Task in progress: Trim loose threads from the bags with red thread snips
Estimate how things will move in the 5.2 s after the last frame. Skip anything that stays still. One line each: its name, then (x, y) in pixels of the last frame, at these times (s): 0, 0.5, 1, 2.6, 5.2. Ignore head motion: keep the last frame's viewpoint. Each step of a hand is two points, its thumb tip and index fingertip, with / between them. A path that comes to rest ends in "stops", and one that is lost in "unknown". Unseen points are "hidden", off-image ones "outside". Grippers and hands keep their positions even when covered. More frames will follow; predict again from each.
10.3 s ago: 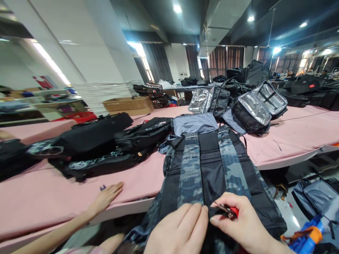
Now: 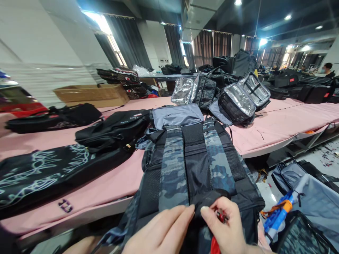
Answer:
red thread snips: (221, 216) (219, 214) (219, 213) (205, 198) (216, 193)
right hand: (202, 210)/(202, 220) (201, 210)/(201, 220) (201, 210)/(201, 221) (206, 200)/(205, 198) (198, 209)/(202, 205)

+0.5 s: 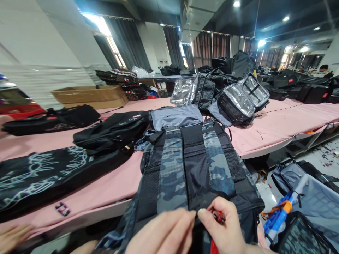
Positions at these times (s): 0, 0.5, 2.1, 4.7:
red thread snips: (218, 216) (218, 215) (204, 200) (215, 194)
right hand: (200, 213)/(200, 222) (200, 212)/(200, 223) (205, 202)/(204, 200) (197, 211)/(201, 207)

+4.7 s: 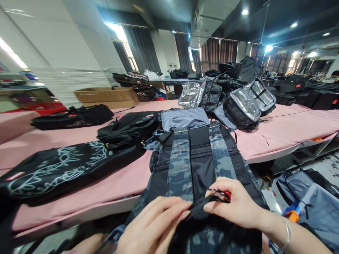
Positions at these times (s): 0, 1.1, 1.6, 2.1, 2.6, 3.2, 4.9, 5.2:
red thread snips: (222, 195) (223, 193) (222, 193) (222, 195) (224, 188) (210, 192) outside outside
right hand: (204, 211)/(208, 207) (205, 204)/(207, 200) (206, 204)/(206, 201) (207, 205)/(206, 200) (209, 198)/(210, 194) (212, 194)/(208, 191) outside (239, 253)/outside

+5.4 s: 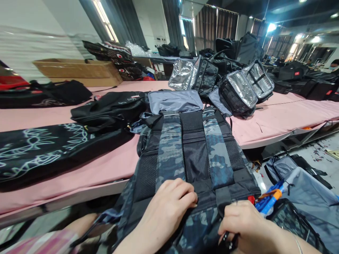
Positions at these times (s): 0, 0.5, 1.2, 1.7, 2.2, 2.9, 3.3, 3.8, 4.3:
red thread snips: (229, 238) (223, 200) (223, 207) (232, 196) (224, 192) (213, 181) (243, 166) (232, 185) (223, 187)
left hand: (192, 199)/(195, 203) (190, 195)/(190, 202) (188, 208)/(196, 215) (206, 191)/(206, 200) (186, 170)/(184, 176) (173, 179)/(171, 196) (205, 192)/(202, 192) (205, 184)/(202, 191) (194, 181)/(192, 199)
right hand: (231, 230)/(221, 238) (225, 205)/(221, 200) (226, 207)/(222, 205) (236, 198)/(234, 198) (227, 194)/(224, 194) (215, 177)/(215, 181) (244, 167)/(241, 164) (235, 186)/(232, 187) (226, 187)/(226, 190)

